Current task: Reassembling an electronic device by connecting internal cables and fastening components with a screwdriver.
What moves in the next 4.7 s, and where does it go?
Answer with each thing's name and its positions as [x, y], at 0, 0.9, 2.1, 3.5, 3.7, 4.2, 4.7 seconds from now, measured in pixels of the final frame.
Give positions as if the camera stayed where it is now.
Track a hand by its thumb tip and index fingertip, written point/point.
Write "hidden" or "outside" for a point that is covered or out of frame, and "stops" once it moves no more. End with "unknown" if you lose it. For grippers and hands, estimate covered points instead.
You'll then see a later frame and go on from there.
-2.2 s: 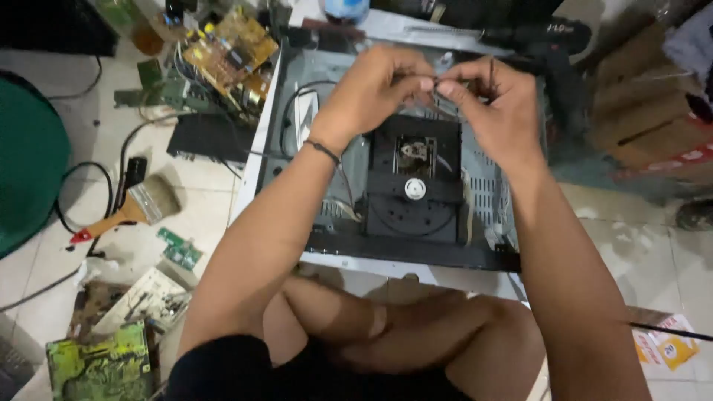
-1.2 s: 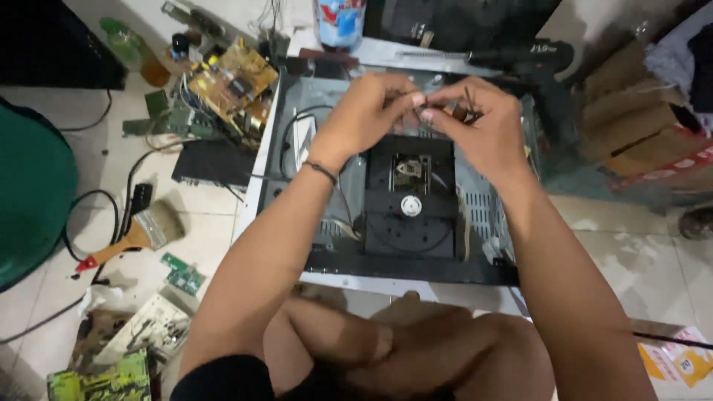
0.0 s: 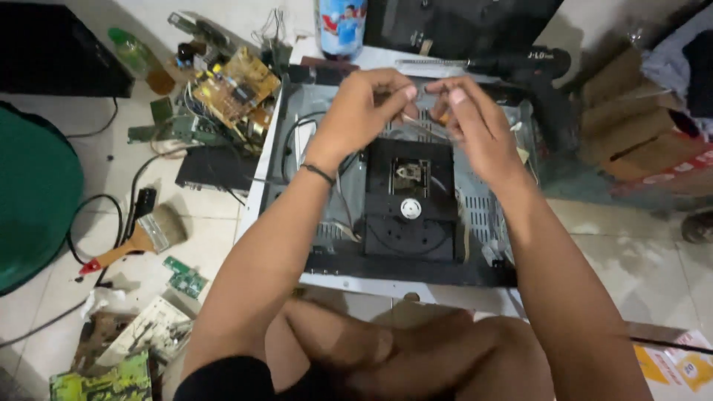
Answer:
red-handled screwdriver: [459, 104] [440, 103] stops
right hand: [457, 96]/[431, 88] [437, 119]/[423, 90] stops

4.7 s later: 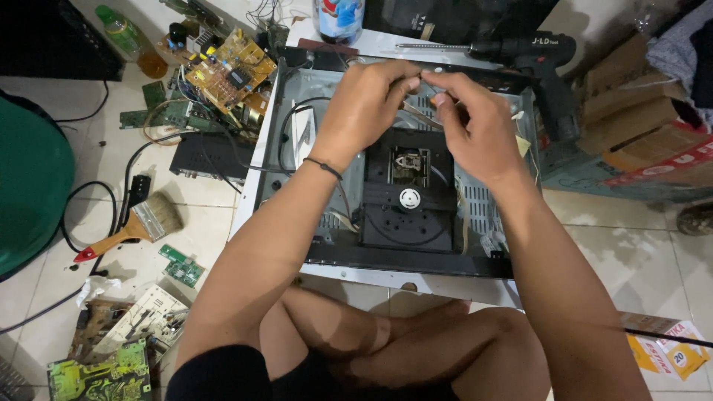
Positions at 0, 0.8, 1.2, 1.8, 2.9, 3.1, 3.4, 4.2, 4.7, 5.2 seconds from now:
left hand: [410, 87]/[417, 77] [410, 81]/[418, 69] [412, 78]/[422, 70] [410, 81]/[419, 83] [410, 77]/[419, 72] [413, 79]/[419, 73] [412, 72]/[421, 68] [414, 76]/[418, 71] stops

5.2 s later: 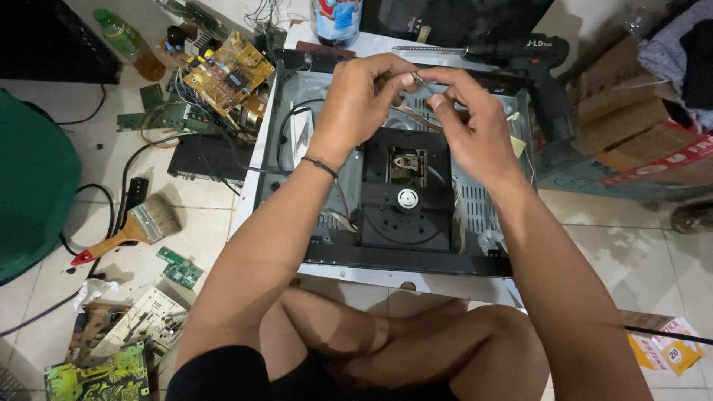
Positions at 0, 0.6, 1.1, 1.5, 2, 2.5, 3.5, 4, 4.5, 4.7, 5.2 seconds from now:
left hand: [408, 84]/[413, 78] [411, 88]/[411, 76] [407, 90]/[407, 77] [408, 90]/[409, 77] [412, 94]/[410, 79] [411, 94]/[413, 76] [414, 90]/[413, 76] [414, 87]/[414, 68] [403, 93]/[410, 74] [411, 91]/[414, 71] [407, 85]/[416, 57]

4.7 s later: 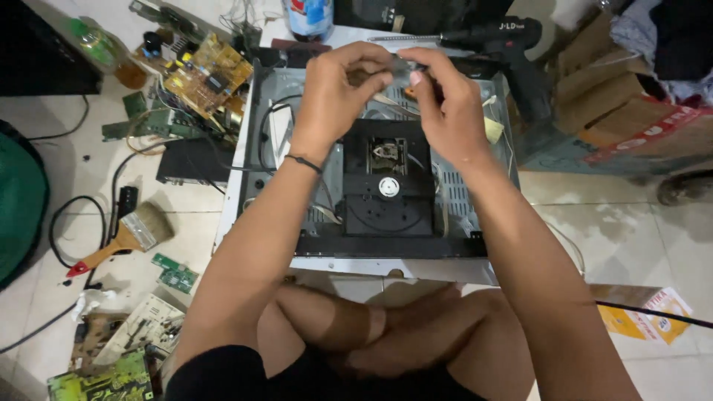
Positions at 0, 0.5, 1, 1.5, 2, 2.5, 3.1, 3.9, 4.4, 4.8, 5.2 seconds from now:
red-handled screwdriver: [416, 69] [411, 74] [414, 72] [411, 79] [408, 82] [409, 82] [416, 77] [417, 79] [414, 111] [427, 101] [452, 74]
left hand: [388, 81]/[390, 59] [384, 74]/[391, 45] [388, 75]/[385, 47] [387, 81]/[391, 49] [387, 80]/[391, 47] [389, 86]/[393, 48] [392, 81]/[394, 64] [394, 91]/[393, 67] [377, 108]/[382, 98] [376, 125]/[375, 115] [372, 132]/[368, 120]
right hand: [414, 77]/[403, 53] [412, 86]/[400, 60] [418, 85]/[407, 59] [413, 91]/[397, 66] [411, 94]/[398, 64] [413, 93]/[400, 73] [416, 87]/[404, 70] [419, 88]/[408, 70] [417, 116]/[405, 106] [427, 110]/[407, 92] [457, 72]/[468, 46]

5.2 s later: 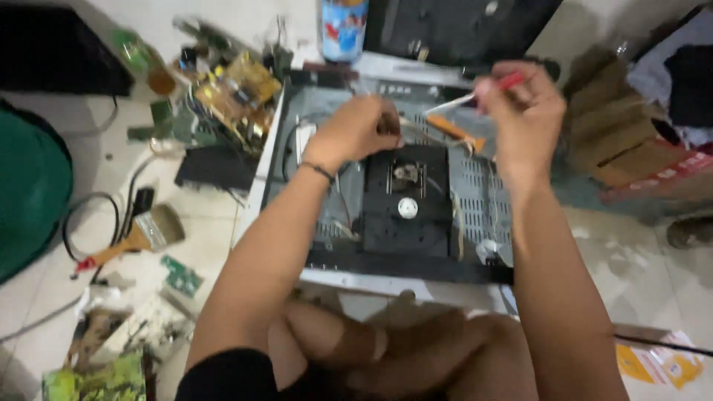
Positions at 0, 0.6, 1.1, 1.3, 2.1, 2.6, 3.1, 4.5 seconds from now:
red-handled screwdriver: [479, 95] [443, 113] [431, 124] [432, 122] [479, 109] [510, 88] [502, 82] [500, 83]
small orange-handled brush: [443, 125] [443, 125] [443, 125] [443, 125] [443, 125] [503, 74] [515, 70] [461, 72]
left hand: [395, 144]/[393, 133] [402, 160]/[394, 147] [403, 165]/[391, 145] [402, 162]/[391, 148] [391, 130]/[390, 129] [375, 112]/[379, 110] [373, 108]/[377, 104] [411, 109]/[413, 51]
right hand: [485, 94]/[497, 71] [430, 117]/[426, 109] [427, 130]/[420, 122] [425, 126]/[419, 120] [468, 116]/[473, 118] [496, 89]/[507, 83] [495, 83]/[505, 81] [458, 69]/[458, 70]

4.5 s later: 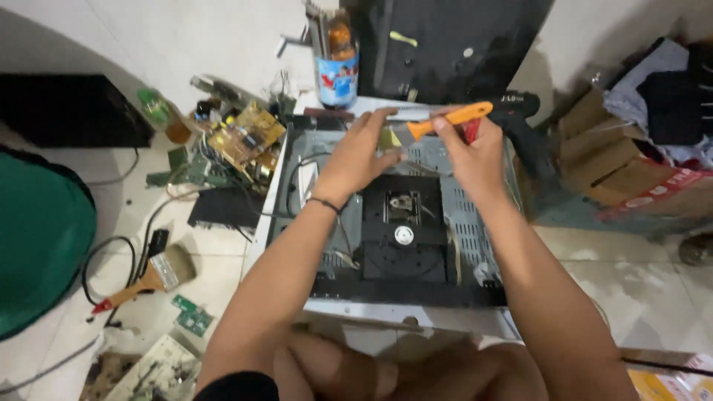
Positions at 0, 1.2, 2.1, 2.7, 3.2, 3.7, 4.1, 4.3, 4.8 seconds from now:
red-handled screwdriver: [472, 130] [496, 116] [426, 155] [425, 146] [428, 147] [436, 138] [461, 117] [452, 118] [460, 116]
small orange-handled brush: [432, 125] [437, 111] [408, 122] [408, 122] [408, 122] [408, 122] [408, 122] [408, 122] [417, 128]
left hand: [398, 157]/[395, 109] [351, 127]/[354, 121] [377, 170]/[380, 165] [384, 183]/[383, 177] [383, 180]/[384, 173] [374, 164]/[377, 158] [354, 131]/[358, 117] [382, 114]/[384, 106] [417, 111]/[419, 106]
right hand: [435, 122]/[435, 122] [480, 107]/[470, 107] [421, 162]/[413, 158] [417, 156]/[413, 157] [417, 156]/[412, 156] [421, 145]/[417, 143] [449, 118]/[450, 120] [446, 119]/[449, 121] [455, 118]/[460, 119]

